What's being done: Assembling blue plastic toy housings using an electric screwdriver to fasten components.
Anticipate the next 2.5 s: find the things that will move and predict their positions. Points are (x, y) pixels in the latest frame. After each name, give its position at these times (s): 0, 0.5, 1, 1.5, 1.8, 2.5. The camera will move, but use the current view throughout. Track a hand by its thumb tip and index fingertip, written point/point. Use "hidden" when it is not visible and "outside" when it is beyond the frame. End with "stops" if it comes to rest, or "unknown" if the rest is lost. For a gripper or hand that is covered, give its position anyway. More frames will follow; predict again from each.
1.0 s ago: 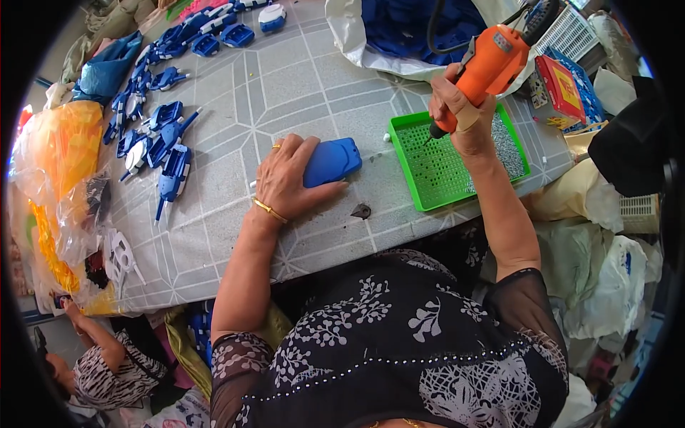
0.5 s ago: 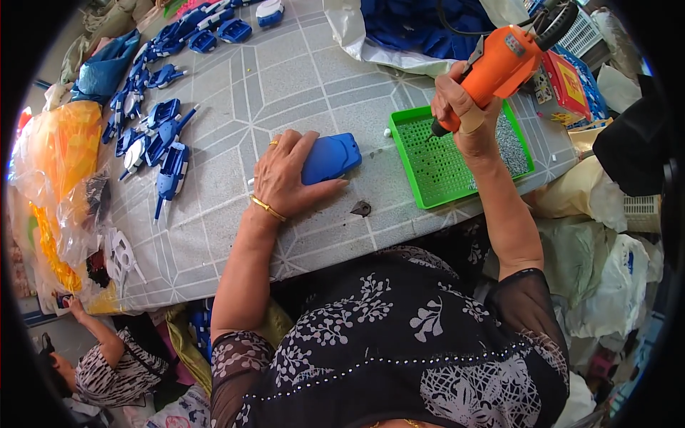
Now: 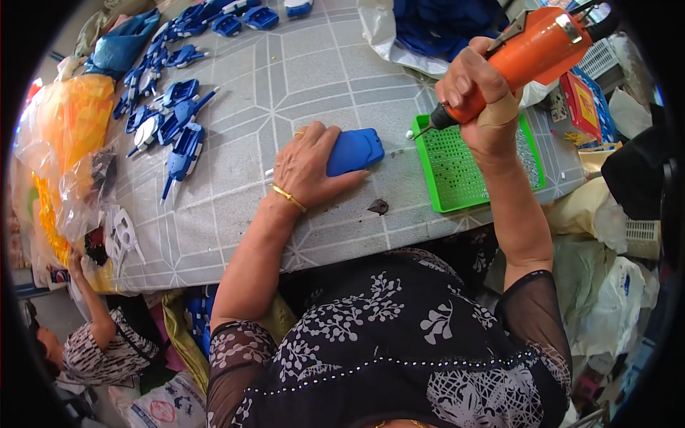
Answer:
orange electric screwdriver: (524, 58) (468, 42) (454, 49) (433, 45) (507, 50) (579, 70)
blue plastic toy housing: (346, 153) (349, 152) (349, 153) (347, 152) (297, 151) (231, 335)
left hand: (358, 174)/(337, 137) (361, 176)/(339, 137) (361, 178)/(339, 138) (359, 176)/(336, 138) (320, 174)/(285, 139) (250, 336)/(222, 326)
right hand: (466, 56)/(472, 55) (397, 53)/(404, 59) (383, 70)/(395, 73) (364, 77)/(379, 74) (462, 51)/(466, 43) (228, 94)/(218, 82)

